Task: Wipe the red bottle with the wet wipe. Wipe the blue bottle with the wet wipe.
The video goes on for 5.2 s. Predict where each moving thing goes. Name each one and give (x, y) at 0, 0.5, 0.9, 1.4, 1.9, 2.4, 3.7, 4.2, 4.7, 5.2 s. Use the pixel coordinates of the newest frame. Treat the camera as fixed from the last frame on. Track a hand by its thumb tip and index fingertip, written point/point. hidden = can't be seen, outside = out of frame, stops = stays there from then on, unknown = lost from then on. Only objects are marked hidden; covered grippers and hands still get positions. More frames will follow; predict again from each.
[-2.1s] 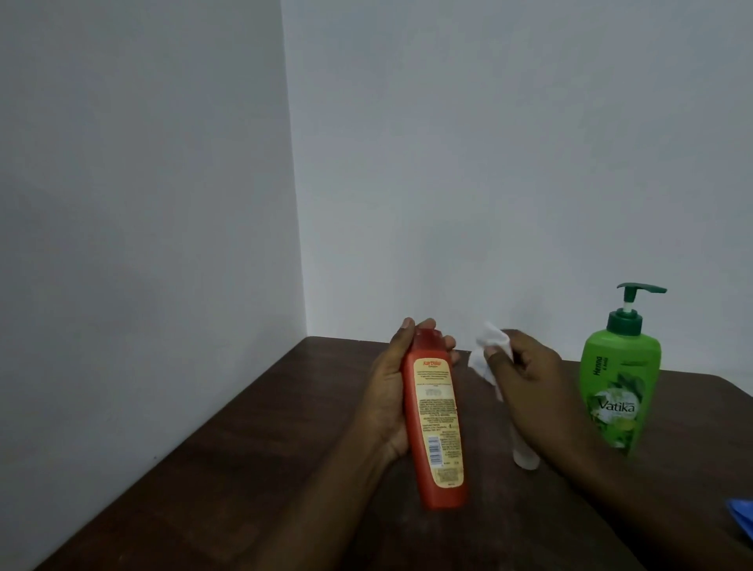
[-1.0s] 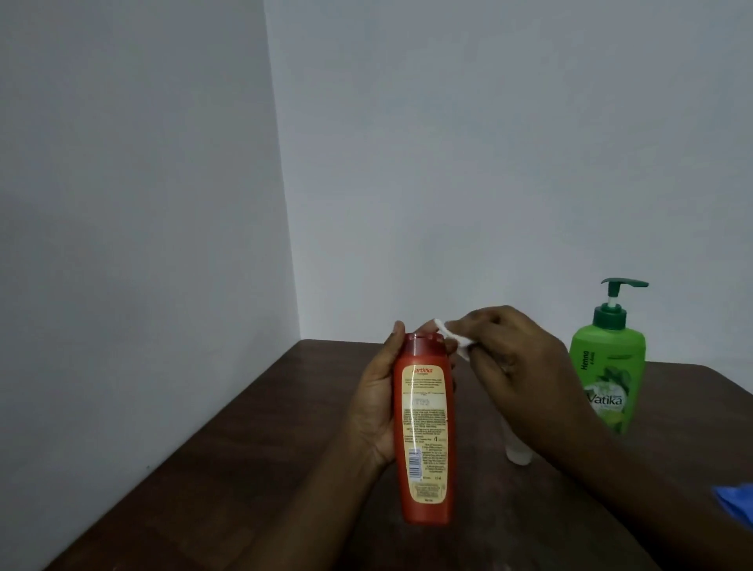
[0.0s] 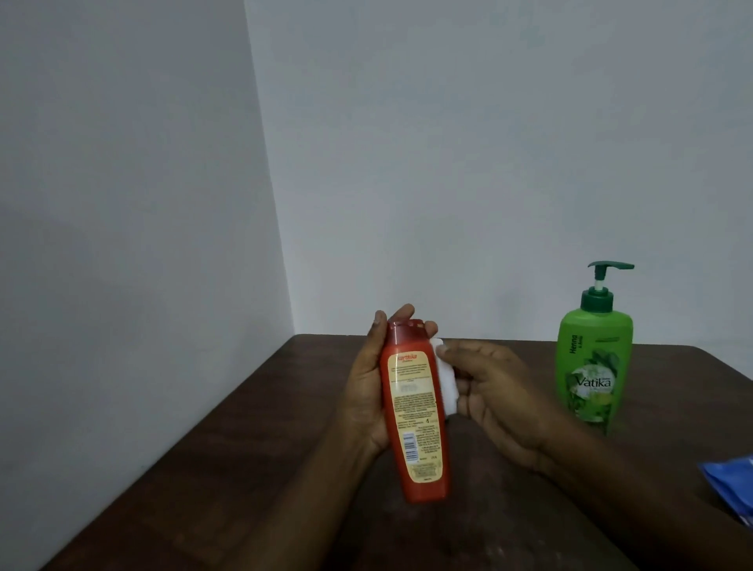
red shampoo bottle: (415, 411) (378, 392) (365, 372) (347, 369) (409, 406) (384, 399) (421, 414) (439, 406) (456, 393) (457, 385)
white wet wipe: (446, 379) (430, 469) (422, 444) (456, 438) (456, 302) (432, 338) (516, 266) (535, 254) (594, 339) (569, 360)
left hand: (387, 318)/(420, 318) (364, 308)/(376, 311) (358, 305)/(360, 290) (330, 292)/(350, 282) (458, 358)/(457, 344) (445, 349)/(448, 332) (437, 340)/(429, 328) (457, 410)/(444, 375) (449, 410)/(434, 354) (442, 406)/(421, 344)
right hand: (443, 347)/(427, 352) (416, 389)/(395, 411) (412, 424)/(404, 413) (425, 416)/(424, 424) (476, 306)/(451, 291) (461, 356)/(425, 326) (541, 249)/(505, 228) (570, 244)/(528, 221) (639, 352)/(597, 328) (608, 366)/(567, 349)

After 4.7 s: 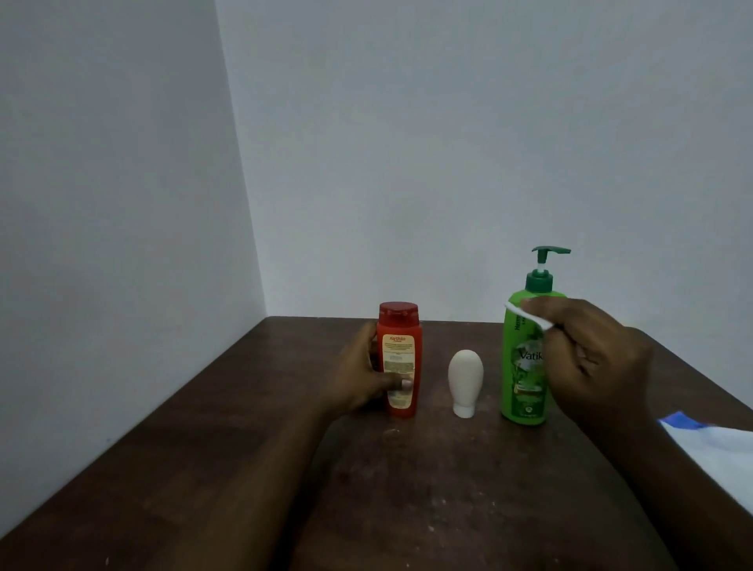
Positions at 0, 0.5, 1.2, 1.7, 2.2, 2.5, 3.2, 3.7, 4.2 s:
red shampoo bottle: (399, 359) (402, 354) (337, 339) stops
small blue bottle: hidden hidden (345, 338) (342, 347) (363, 374) (350, 355) (354, 358) (359, 366) (343, 353)
white wet wipe: (528, 314) (507, 334) (487, 352) (426, 278) (377, 337) (348, 363) (349, 362) (397, 328) (335, 407)
left hand: (407, 383)/(394, 332) (400, 380)/(384, 323) (349, 339)/(341, 327) (356, 320)/(385, 329) (379, 340)/(403, 354) (362, 327)/(388, 343) (375, 328)/(394, 344) (378, 334)/(405, 352) (353, 324)/(376, 342)
right hand: (564, 325)/(531, 305) (538, 338)/(506, 323) (513, 354)/(488, 344) (443, 282)/(427, 248) (404, 363)/(383, 329) (360, 400)/(339, 370) (358, 401)/(338, 372) (424, 352)/(401, 318) (347, 422)/(329, 418)

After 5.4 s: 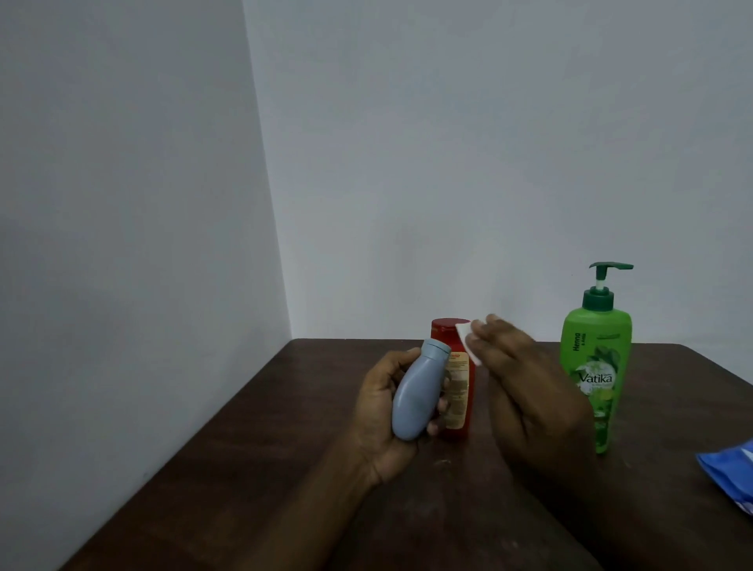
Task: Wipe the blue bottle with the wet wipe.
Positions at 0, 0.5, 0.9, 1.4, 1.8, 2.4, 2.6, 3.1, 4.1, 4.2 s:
small blue bottle: (421, 390) (423, 393) (430, 396) (423, 388) (420, 386) (415, 372) (416, 385) (422, 387) (434, 408) (431, 409)
white wet wipe: (468, 341) (426, 390) (461, 348) (428, 401) (469, 349) (414, 399) (432, 373) (421, 395) (454, 378) (448, 380)
left hand: (424, 355)/(450, 371) (430, 360)/(464, 376) (440, 362)/(465, 367) (414, 358)/(438, 355) (413, 360)/(446, 352) (379, 342)/(433, 345) (385, 339)/(436, 348) (375, 335)/(429, 356) (373, 337)/(432, 342) (369, 337)/(428, 343)
right hand: (498, 367)/(472, 333) (423, 427)/(398, 406) (478, 382)/(451, 347) (431, 436)/(404, 429) (471, 384)/(443, 355) (410, 443)/(385, 424) (447, 410)/(417, 380) (424, 435)/(396, 406) (470, 397)/(448, 362) (465, 400)/(440, 365)

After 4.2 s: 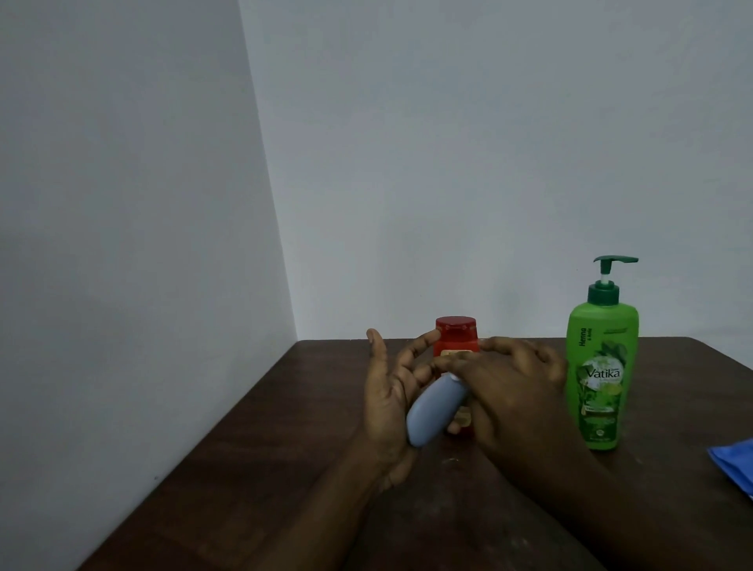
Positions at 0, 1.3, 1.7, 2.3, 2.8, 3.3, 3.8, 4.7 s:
small blue bottle: (438, 407) (408, 381) (395, 372) (399, 373) (423, 390) (409, 389) (418, 404) (403, 392)
white wet wipe: (453, 378) (431, 382) (387, 429) (431, 377) (432, 373) (410, 440) (414, 383) (406, 443)
left hand: (373, 337)/(433, 342) (375, 336)/(433, 353) (356, 336)/(414, 341) (399, 353)/(426, 343) (425, 354)/(441, 346) (413, 353)/(427, 349) (425, 358)/(438, 349) (397, 351)/(403, 343)
right hand: (471, 398)/(445, 364) (459, 400)/(434, 362) (410, 450)/(384, 414) (455, 402)/(434, 366) (451, 399)/(430, 361) (427, 432)/(418, 445) (432, 425)/(404, 396) (429, 440)/(398, 423)

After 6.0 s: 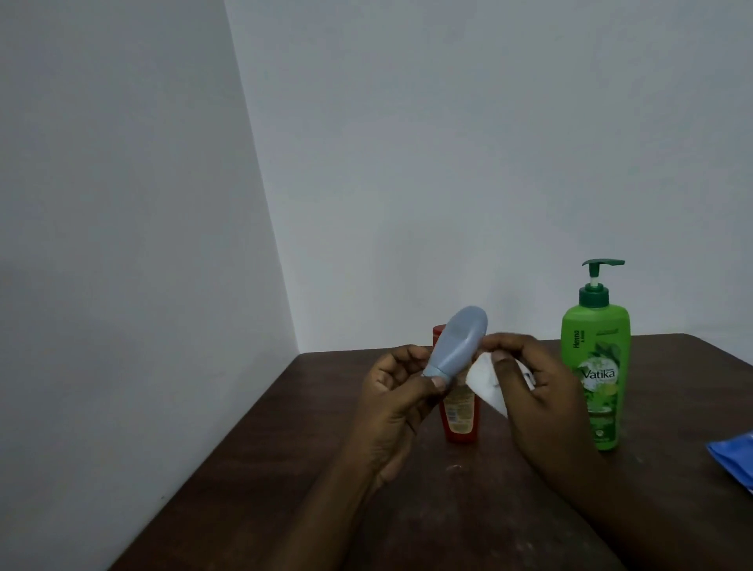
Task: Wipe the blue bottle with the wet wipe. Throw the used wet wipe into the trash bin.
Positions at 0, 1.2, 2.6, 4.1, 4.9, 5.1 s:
small blue bottle: (456, 345) (482, 374) (401, 399) (389, 406) (389, 406) hidden
white wet wipe: (494, 381) (524, 357) (556, 338) (500, 374) outside hidden
left hand: (447, 383)/(432, 354) (474, 419)/(466, 360) (419, 434)/(404, 383) (491, 349)/(477, 317) outside unknown
right hand: (497, 355)/(482, 347) (512, 343)/(514, 330) (565, 316)/(571, 288) (528, 370)/(510, 328) outside unknown

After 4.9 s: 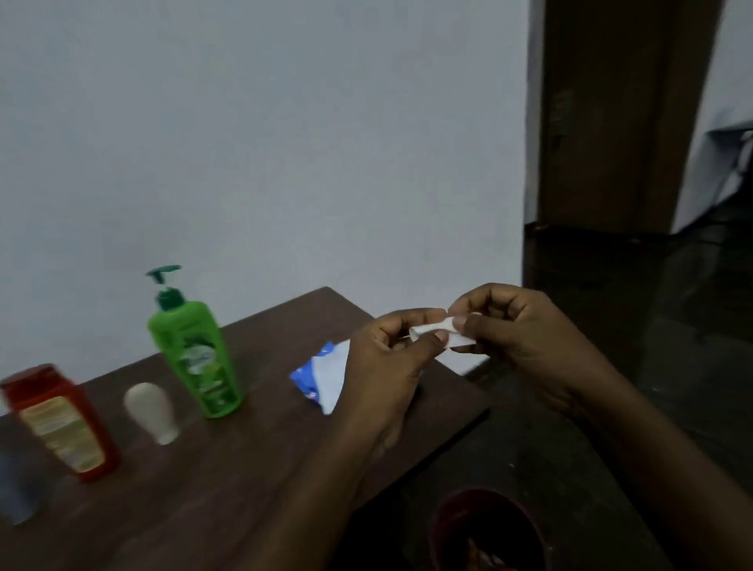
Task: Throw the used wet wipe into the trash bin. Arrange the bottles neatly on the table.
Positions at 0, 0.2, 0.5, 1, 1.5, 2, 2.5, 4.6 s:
white wet wipe: (442, 333) (532, 360) (556, 401) (544, 444) (533, 478) (514, 496) (480, 530) hidden
left hand: (444, 332)/(442, 319) (518, 362)/(511, 345) (546, 407)/(541, 394) (554, 447)/(546, 437) (529, 484)/(519, 473) (514, 497)/(508, 488) (483, 533)/(479, 525) (179, 387)/(217, 345)
right hand: (458, 320)/(455, 319) (543, 363)/(539, 344) (565, 404)/(564, 394) (568, 457)/(554, 440) (540, 479)/(537, 473) (521, 501)/(513, 491) (485, 538)/(483, 535) (292, 296)/(283, 292)

